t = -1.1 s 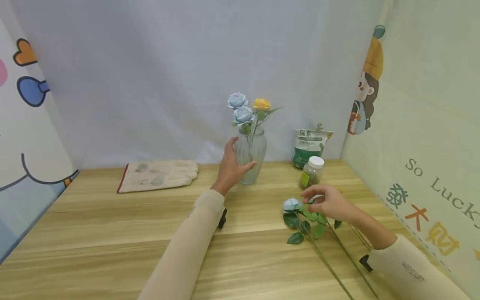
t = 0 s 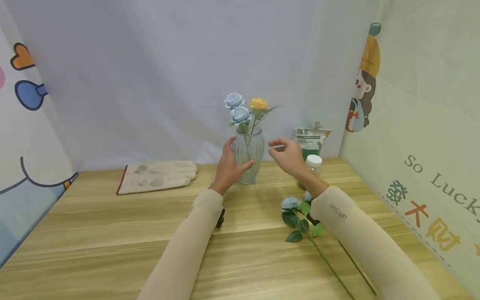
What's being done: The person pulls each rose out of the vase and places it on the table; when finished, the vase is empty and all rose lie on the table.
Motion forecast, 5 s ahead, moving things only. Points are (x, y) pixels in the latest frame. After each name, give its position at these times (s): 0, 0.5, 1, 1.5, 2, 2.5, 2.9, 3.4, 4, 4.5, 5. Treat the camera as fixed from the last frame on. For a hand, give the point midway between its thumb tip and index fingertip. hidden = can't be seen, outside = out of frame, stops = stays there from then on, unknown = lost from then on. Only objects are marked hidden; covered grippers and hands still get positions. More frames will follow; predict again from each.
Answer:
light blue rose: (240, 115) (240, 115) (240, 115) (241, 115) (245, 111) (247, 110) (251, 110) (255, 107) (260, 97) (268, 91) (282, 84)
right hand: (264, 147) (249, 139) (240, 136) (239, 136) (242, 133) (243, 133) (243, 132) (247, 128) (251, 119) (256, 113) (265, 106)

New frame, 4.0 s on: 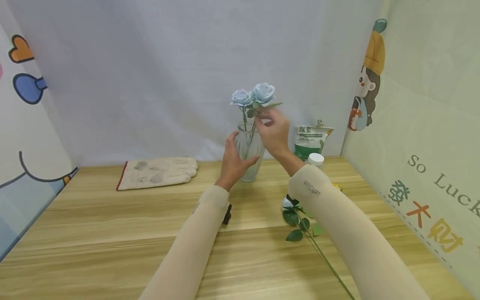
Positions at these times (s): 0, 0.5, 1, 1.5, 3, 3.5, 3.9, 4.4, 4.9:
light blue rose: (263, 93) (271, 88) (285, 81) (312, 83) (308, 136) (291, 156) (279, 170) (271, 183) (269, 192)
right hand: (252, 116) (258, 110) (267, 103) (285, 104) (291, 166) (281, 184) (275, 194) (271, 205) (270, 212)

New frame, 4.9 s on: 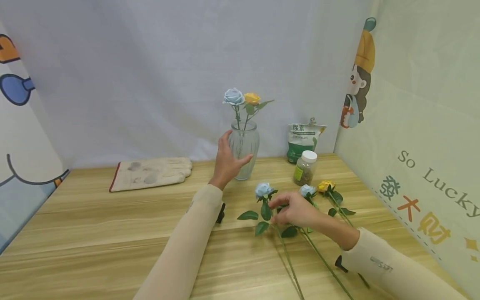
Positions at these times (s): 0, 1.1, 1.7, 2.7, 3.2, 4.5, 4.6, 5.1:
light blue rose: (263, 190) (262, 205) stops
right hand: (265, 209) (267, 224) (273, 214) (261, 162) (249, 133) (235, 124) stops

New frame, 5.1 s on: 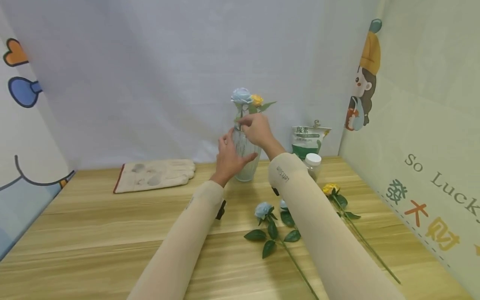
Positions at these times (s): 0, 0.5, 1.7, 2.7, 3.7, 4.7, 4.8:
light blue rose: (241, 96) (246, 91) (294, 61) (322, 73) (278, 126) (242, 203) (241, 208)
right hand: (237, 126) (238, 123) (268, 96) (283, 109) (266, 168) (257, 231) (255, 235)

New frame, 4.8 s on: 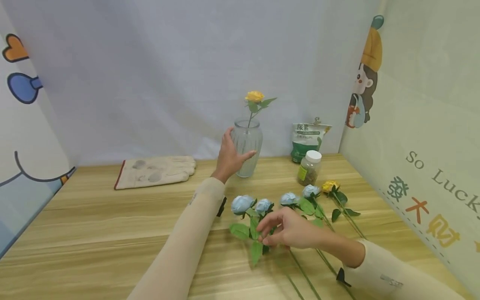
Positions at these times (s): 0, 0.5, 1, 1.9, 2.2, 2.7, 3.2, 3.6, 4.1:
light blue rose: (241, 204) (233, 211) (233, 217) stops
right hand: (256, 231) (247, 238) (247, 241) (258, 170) (258, 151) (255, 127) (249, 120) (248, 120) (251, 116)

